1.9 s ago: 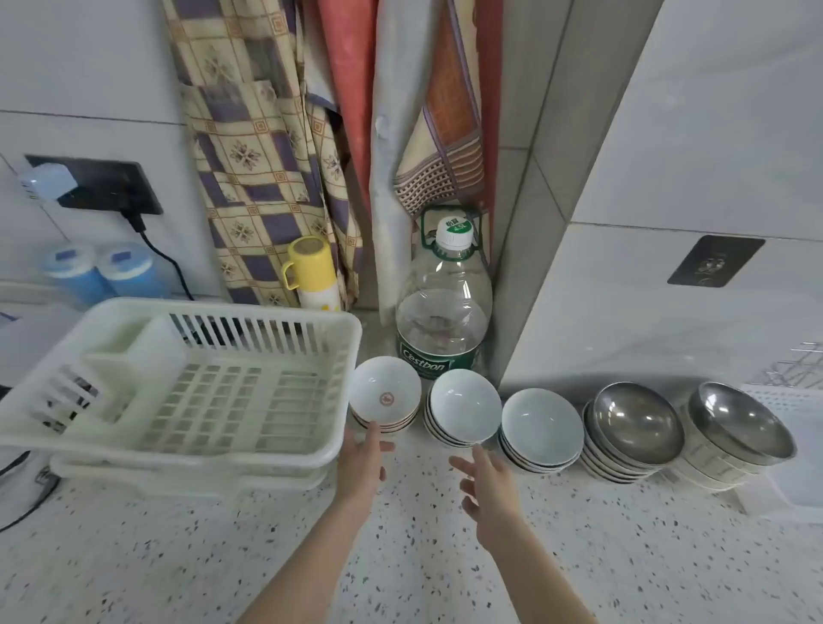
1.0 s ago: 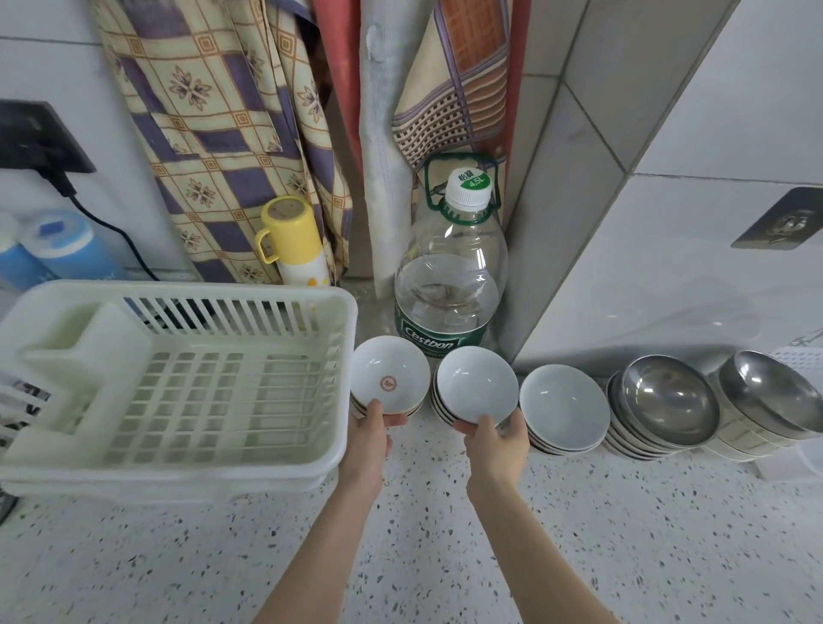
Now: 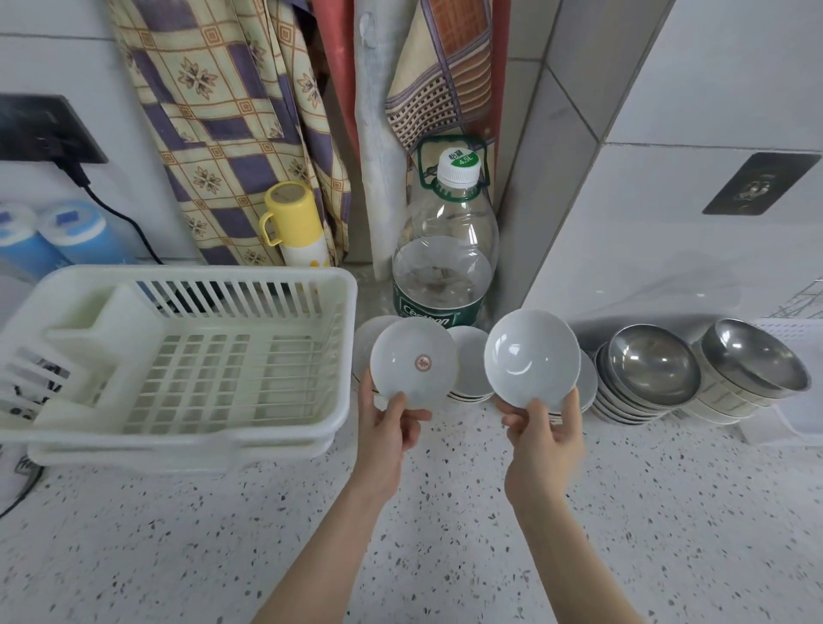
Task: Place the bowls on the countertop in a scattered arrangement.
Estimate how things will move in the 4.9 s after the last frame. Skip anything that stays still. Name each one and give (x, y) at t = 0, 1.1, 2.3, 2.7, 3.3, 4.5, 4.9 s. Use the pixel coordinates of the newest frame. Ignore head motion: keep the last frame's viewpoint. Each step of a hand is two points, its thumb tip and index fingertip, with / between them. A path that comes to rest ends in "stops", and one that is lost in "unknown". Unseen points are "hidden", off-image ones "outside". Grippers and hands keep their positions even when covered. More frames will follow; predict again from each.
white bowl with red emblem: (414, 363) (375, 447) (380, 444) stops
plain white bowl: (531, 359) (474, 451) (466, 445) stops
white bowl with red emblem: (369, 344) (369, 344) (369, 344) (369, 344) (369, 344) (388, 344) (390, 349)
plain white bowl: (469, 360) (469, 360) (469, 360) (469, 360) (469, 360) (466, 355) (486, 355)
left hand: (404, 392)/(381, 355) (360, 479)/(345, 436) (378, 466)/(352, 446) (376, 449)/(348, 418) (382, 376)/(399, 360) (378, 371)/(397, 359) (384, 377)/(402, 366)
right hand: (528, 410)/(548, 366) (496, 490)/(514, 443) (484, 479)/(499, 442) (524, 443)/(512, 439) (479, 387)/(471, 401) (478, 388)/(481, 360) (498, 396)/(502, 354)

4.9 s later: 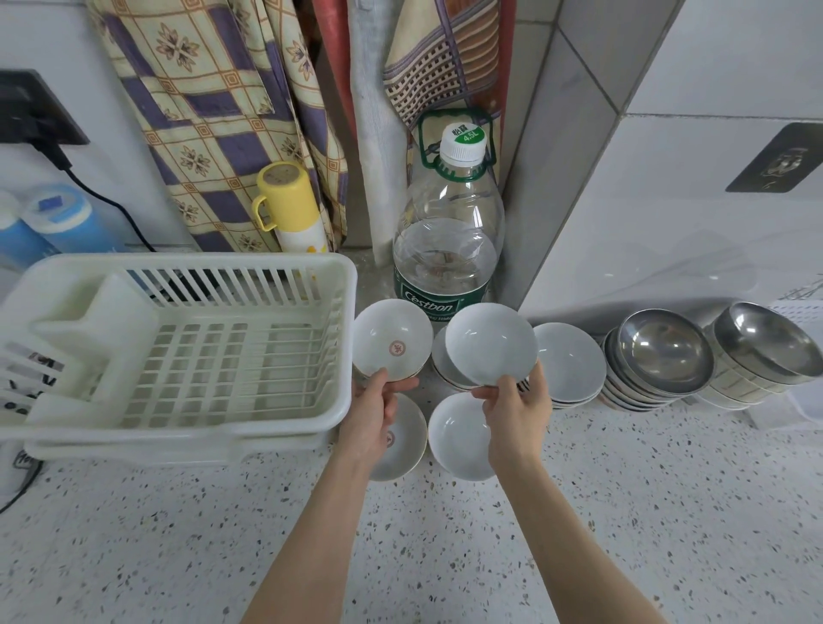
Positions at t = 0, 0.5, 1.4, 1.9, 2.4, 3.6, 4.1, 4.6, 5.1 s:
white bowl with red emblem: (392, 340) (416, 373) (285, 552) (173, 523) (178, 503) (191, 502) stops
plain white bowl: (491, 344) (545, 375) (461, 527) (307, 509) (291, 498) (287, 500) stops
left hand: (386, 368)/(404, 357) (410, 413)/(394, 369) (291, 599)/(255, 549) (161, 566)/(140, 514) (165, 537)/(148, 490) (167, 537)/(156, 491) (168, 535)/(130, 501) (378, 463)/(379, 460) (390, 361)/(368, 354)
right hand: (503, 386)/(508, 342) (551, 426)/(561, 382) (486, 577)/(492, 515) (329, 551)/(339, 491) (316, 537)/(321, 481) (310, 531)/(329, 481) (324, 524)/(347, 502) (477, 447)/(467, 460) (498, 378)/(490, 398)

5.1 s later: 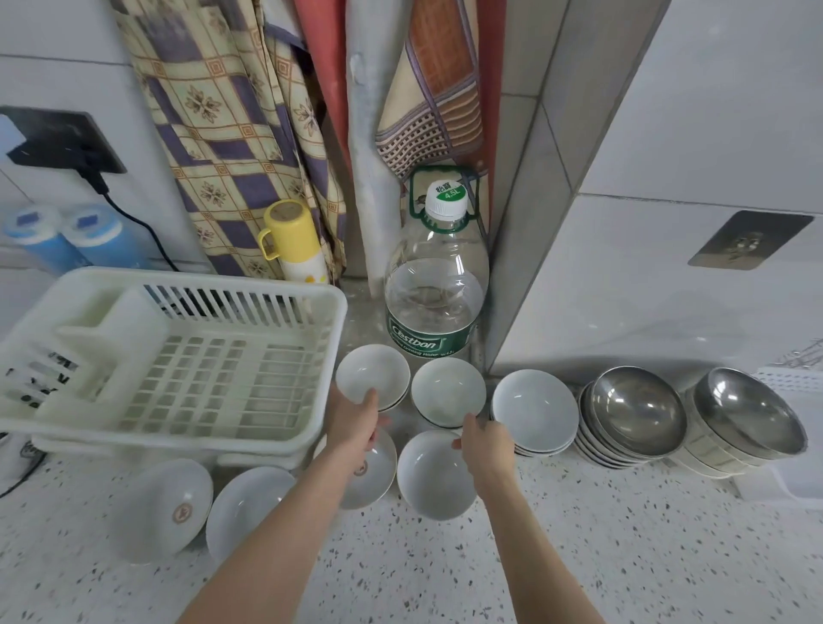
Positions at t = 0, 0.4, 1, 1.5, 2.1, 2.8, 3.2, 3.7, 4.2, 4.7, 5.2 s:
plain white bowl: (373, 376) (373, 376) (373, 376) (380, 409) (337, 600) (328, 593) (333, 583) (338, 576) (337, 575) (339, 569) (340, 563)
greenish-white bowl: (449, 391) (448, 392) (454, 398) (488, 441) (453, 575) (442, 585) (441, 578) (442, 581) (441, 578) stops
left hand: (371, 392)/(352, 382) (359, 410)/(353, 376) (362, 412)/(347, 371) (372, 445)/(354, 389) (314, 617)/(306, 553) (306, 620)/(300, 549) (309, 614)/(301, 540) (316, 602)/(303, 533) (321, 597)/(306, 535) (329, 590)/(309, 534) (329, 594)/(312, 547)
right hand: (473, 419)/(461, 439) (466, 423)/(456, 422) (469, 438)/(457, 431) (500, 496)/(484, 491) outside outside outside/(446, 617) outside/(449, 617) outside/(448, 610) outside/(449, 603) outside/(450, 604)

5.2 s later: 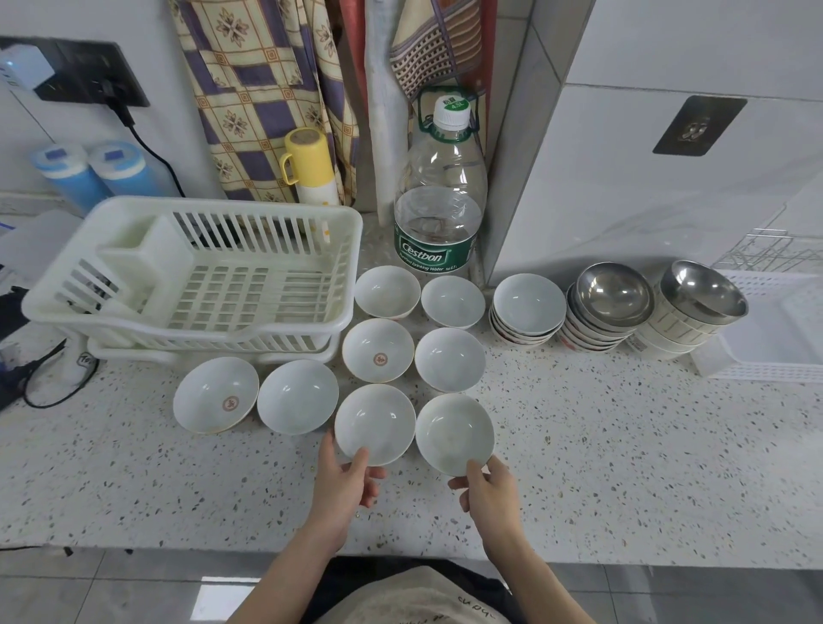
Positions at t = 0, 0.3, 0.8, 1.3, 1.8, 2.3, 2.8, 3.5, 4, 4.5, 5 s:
plain white bowl: (529, 304) (529, 304) (529, 304) (529, 304) (529, 304) (529, 304) (530, 303) (504, 302) (465, 324) (452, 340) (460, 374)
off-white bowl: hidden hidden hidden hidden hidden hidden hidden (547, 309) (527, 308) (545, 304) (537, 391)
left hand: (366, 449)/(347, 419) (364, 451)/(352, 434) (360, 456)/(348, 437) (366, 460)/(350, 434) (354, 449)/(356, 456) (514, 321)/(482, 313) (503, 324)/(499, 292) (479, 328)/(470, 293) (444, 354)/(440, 318) (433, 371)/(424, 335) (438, 406)/(430, 368)
right hand: (473, 466)/(465, 453) (468, 467)/(461, 455) (452, 480)/(467, 456) (460, 503)/(483, 483) (537, 449)/(536, 439) (587, 373)/(581, 359) (578, 385)/(570, 373) (558, 334)/(548, 339) (552, 337)/(544, 336) (574, 339)/(558, 333) (573, 415)/(556, 406)

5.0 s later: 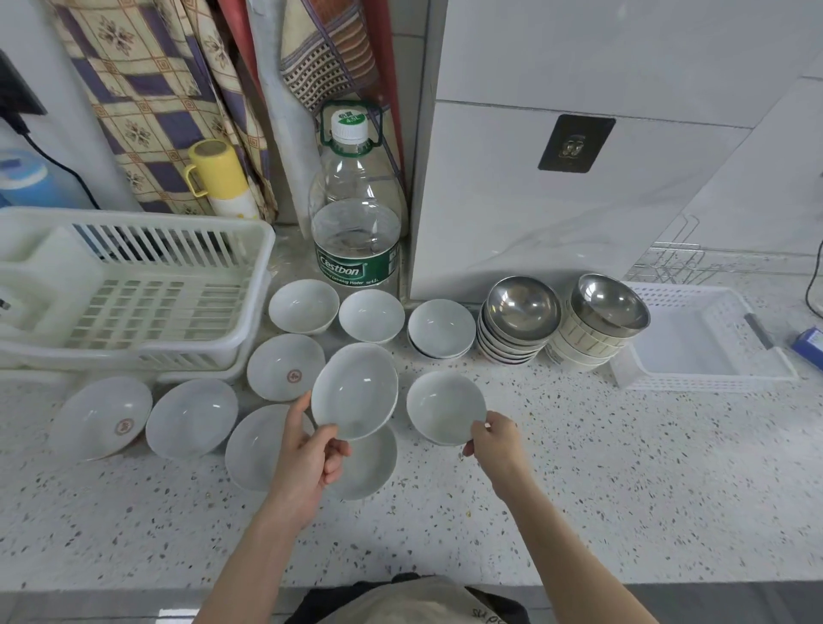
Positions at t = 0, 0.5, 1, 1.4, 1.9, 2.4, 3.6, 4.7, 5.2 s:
plain white bowl: (355, 391) (344, 419) (345, 432) (361, 446) (443, 477) stops
left hand: (334, 426)/(325, 386) (321, 452)/(312, 412) (323, 467)/(313, 424) (334, 480)/(329, 433) (403, 492)/(410, 443) (426, 496)/(400, 433) (416, 453)/(389, 416) (415, 337)/(414, 313) (405, 337)/(415, 310)
right hand: (482, 430)/(468, 422) (474, 418)/(466, 405) (465, 413)/(460, 404) (460, 410)/(456, 406) (480, 467)/(465, 478) (481, 501)/(462, 483) (498, 449)/(488, 450) (543, 327)/(566, 313) (545, 334)/(562, 310)

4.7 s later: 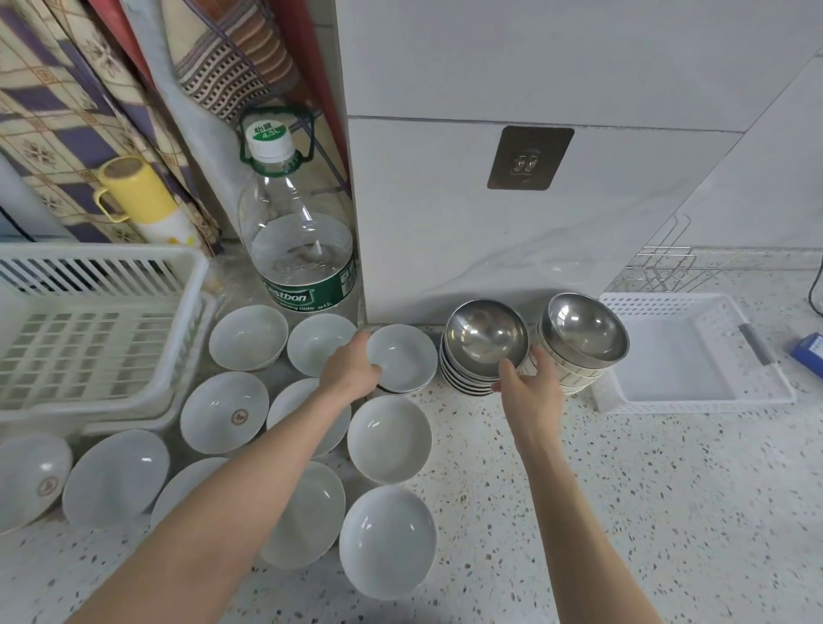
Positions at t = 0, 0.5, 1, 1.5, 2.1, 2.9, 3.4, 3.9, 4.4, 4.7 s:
white bowl with red outer pattern: (401, 356) (397, 354) (377, 359) (369, 417) (380, 430) (499, 538) (499, 541) (492, 536) stops
stainless steel bowl: (486, 337) (487, 337) (552, 362) (503, 449) (475, 439) stops
left hand: (370, 368)/(372, 339) (358, 371)/(370, 339) (347, 396)/(345, 354) (341, 456)/(339, 406) (360, 475)/(349, 426) (456, 554)/(468, 502) (496, 569)/(464, 498) (494, 587)/(458, 496) (484, 581)/(444, 494) (481, 579)/(444, 494)
right hand: (507, 360)/(535, 340) (510, 368)/(531, 337) (561, 417)/(588, 384) (524, 488)/(545, 456) (503, 468)/(511, 433) (547, 517)/(536, 548) (533, 553)/(516, 527) (526, 545)/(509, 516) stops

